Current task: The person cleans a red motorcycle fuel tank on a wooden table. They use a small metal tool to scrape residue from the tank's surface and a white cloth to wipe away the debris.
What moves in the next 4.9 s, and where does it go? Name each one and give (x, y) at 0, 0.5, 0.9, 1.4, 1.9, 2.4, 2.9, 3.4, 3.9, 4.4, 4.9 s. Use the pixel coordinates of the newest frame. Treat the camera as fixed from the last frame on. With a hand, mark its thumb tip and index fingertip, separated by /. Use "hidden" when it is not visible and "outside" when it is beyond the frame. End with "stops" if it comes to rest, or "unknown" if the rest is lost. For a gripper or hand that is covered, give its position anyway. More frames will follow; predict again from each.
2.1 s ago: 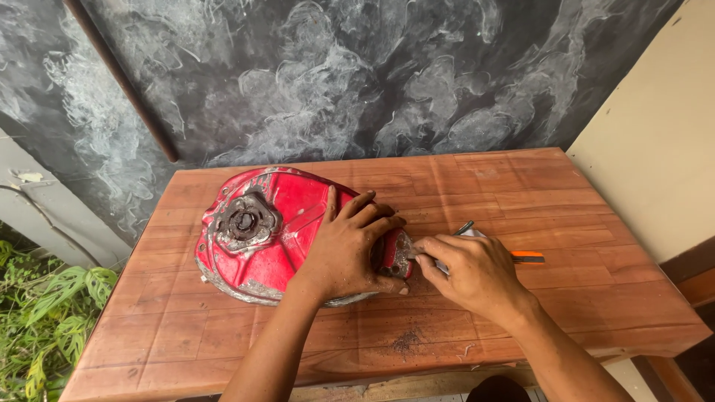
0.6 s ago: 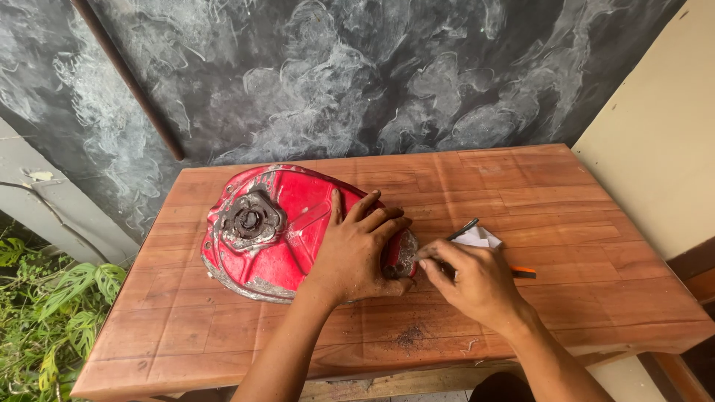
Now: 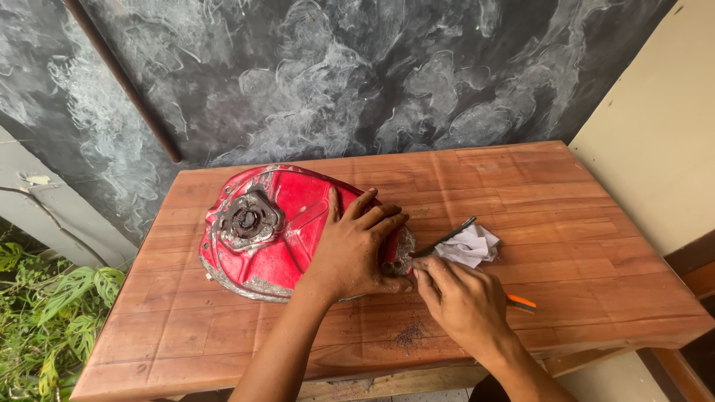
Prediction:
orange utility knife: (478, 287) (463, 304) (468, 309) (468, 308) (463, 299) (457, 296) (458, 290) (457, 278) (471, 283) (475, 279) (479, 280)
left hand: (411, 284)/(405, 214) (407, 284)/(411, 220) (407, 288)/(411, 218) (410, 284)/(415, 223) (416, 276)/(414, 227) (411, 278)/(414, 225) (412, 278)/(414, 227) (413, 281)/(413, 231) (419, 272)/(413, 235) (416, 272)/(412, 238) (417, 280)/(415, 228)
right hand: (421, 270)/(421, 270) (420, 291)/(418, 288) (422, 289)/(426, 293) (425, 289)/(427, 293) (426, 281)/(427, 279) (425, 281)/(424, 276) (425, 279)/(423, 276) (435, 272)/(435, 271) (433, 273)/(433, 279) (432, 267)/(437, 273) (432, 275)/(441, 284)

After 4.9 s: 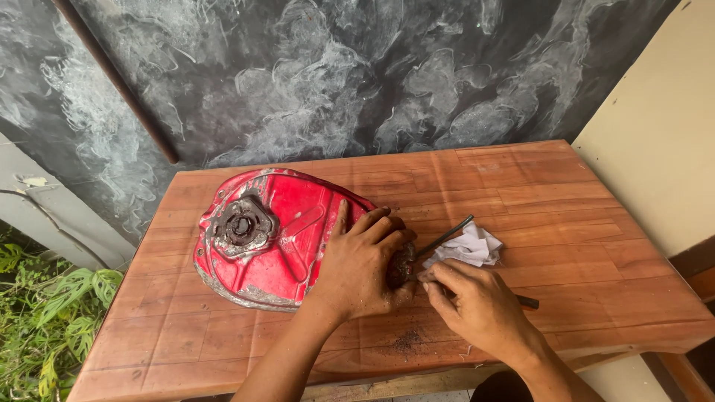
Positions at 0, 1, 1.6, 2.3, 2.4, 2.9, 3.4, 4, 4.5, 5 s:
orange utility knife: (478, 288) (487, 284) (481, 299) (476, 315) (476, 317) (476, 314) (466, 288) (459, 302) (449, 310) (449, 310)
white cloth: (468, 246) (468, 246) (468, 246) (468, 246) (468, 246) (468, 246) (468, 246) (468, 246) (460, 262) (358, 261)
left hand: (415, 288)/(413, 234) (412, 277)/(413, 231) (404, 287)/(411, 222) (405, 283)/(412, 227) (404, 281)/(412, 230) (403, 279)/(413, 230) (398, 306)/(394, 224) (385, 309)/(377, 237) (364, 234)/(362, 231) (354, 217)/(368, 215)
right hand: (430, 282)/(439, 292) (428, 275)/(432, 276) (429, 286)/(434, 287) (425, 293)/(430, 297) (425, 291)/(429, 294) (425, 287)/(428, 290) (429, 268)/(425, 257) (430, 292)/(433, 290) (458, 263)/(468, 247) (362, 278)/(348, 279)

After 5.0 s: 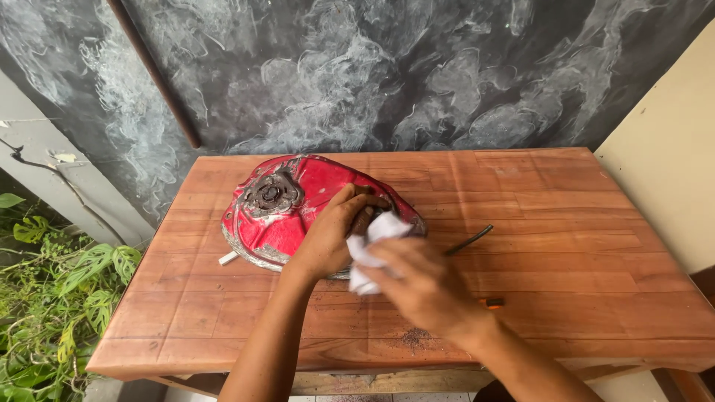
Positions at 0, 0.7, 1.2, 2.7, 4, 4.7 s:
red motorcycle fuel tank: (317, 217) (325, 220) (325, 220) (327, 218) (330, 217) (335, 218)
orange utility knife: (469, 305) (469, 305) (469, 305) (469, 305) (469, 305) (473, 272)
white cloth: (377, 250) (449, 216) (441, 216) (503, 267) (456, 241) (425, 267)
left hand: (372, 209)/(386, 208) (384, 210)/(385, 212) (384, 207)/(387, 210) (377, 278)/(365, 205) (370, 287)/(365, 211) (368, 296)/(363, 216)
right hand: (377, 269)/(363, 269) (460, 228)/(448, 212) (453, 225)/(446, 212) (508, 229)/(483, 221) (446, 261)/(441, 232) (486, 282)/(475, 270)

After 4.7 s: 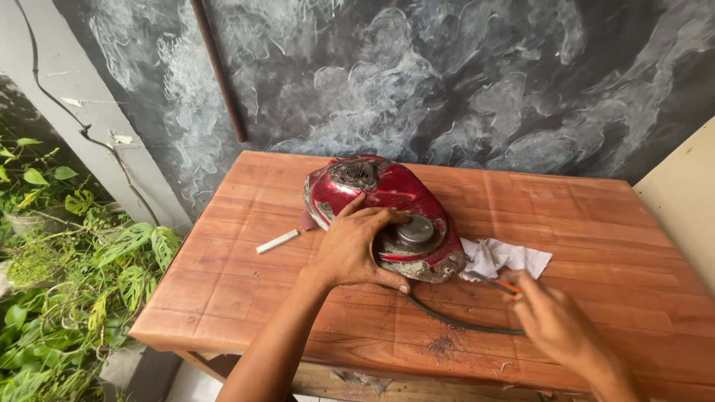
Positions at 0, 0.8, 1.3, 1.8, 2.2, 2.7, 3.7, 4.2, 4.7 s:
orange utility knife: (509, 288) (436, 204) (442, 203) (439, 204) (450, 209) (466, 223) (469, 236) (501, 233) (501, 233)
left hand: (408, 297)/(408, 220) (400, 288)/(392, 221) (400, 287)/(392, 222) (399, 286)/(392, 226) (401, 287)/(395, 222) stops
right hand: (518, 302)/(507, 288) (378, 249)/(390, 247) (388, 243)/(400, 251) (393, 242)/(400, 247) (401, 246)/(406, 252) (406, 250)/(406, 254) (413, 255)/(395, 253) (457, 256)/(443, 256) (451, 257)/(438, 258)

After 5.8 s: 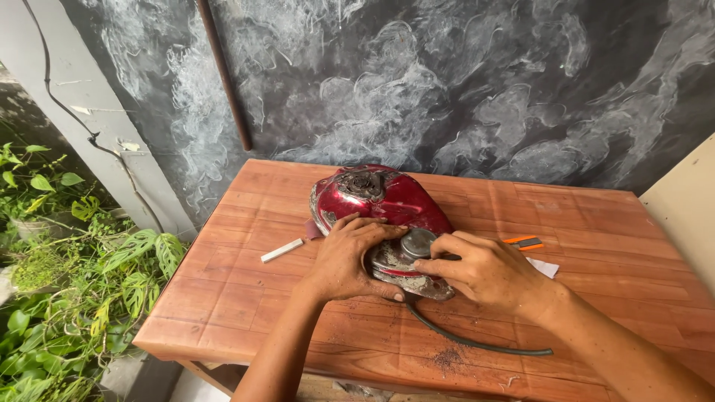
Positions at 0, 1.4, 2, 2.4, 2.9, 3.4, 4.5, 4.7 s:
orange utility knife: (492, 248) (460, 225) (447, 229) (447, 228) (457, 231) (444, 226) stops
right hand: (438, 272)/(425, 271) (406, 269)/(409, 266) (389, 270)/(393, 265) (388, 269)/(391, 266) (401, 273)/(404, 271) (391, 270)/(395, 266) stops

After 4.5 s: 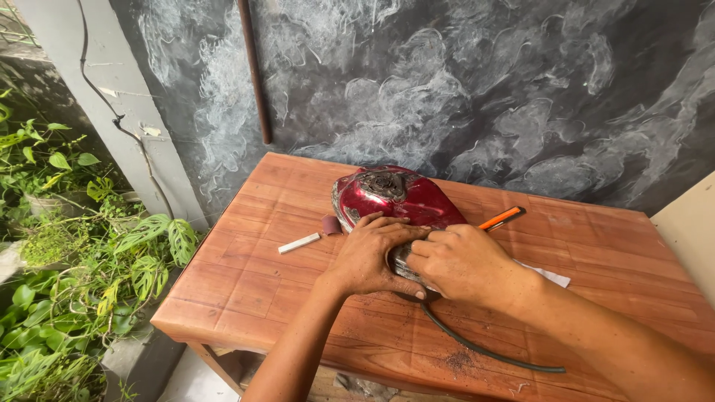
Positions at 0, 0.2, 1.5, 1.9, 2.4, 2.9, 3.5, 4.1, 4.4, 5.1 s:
orange utility knife: (476, 229) (472, 228) (483, 230) (480, 227) (477, 224) (490, 230) (490, 238) (503, 234) (502, 231) (516, 242)
left hand: (425, 298)/(423, 236) (426, 297)/(422, 235) (426, 299)/(426, 235) (426, 298)/(425, 235) (425, 297)/(420, 240) (428, 297)/(424, 238) (427, 298)/(426, 237) (427, 299)/(428, 235) (428, 300)/(427, 236) (440, 307)/(434, 231)
right hand: (418, 270)/(422, 267) (416, 268)/(419, 266) (427, 271)/(430, 269) (423, 268)/(429, 268) (425, 260)/(426, 268) (435, 267)/(441, 268) (429, 271)/(431, 271) (446, 270)/(450, 272) (449, 270)/(452, 271) (454, 273)/(457, 273)

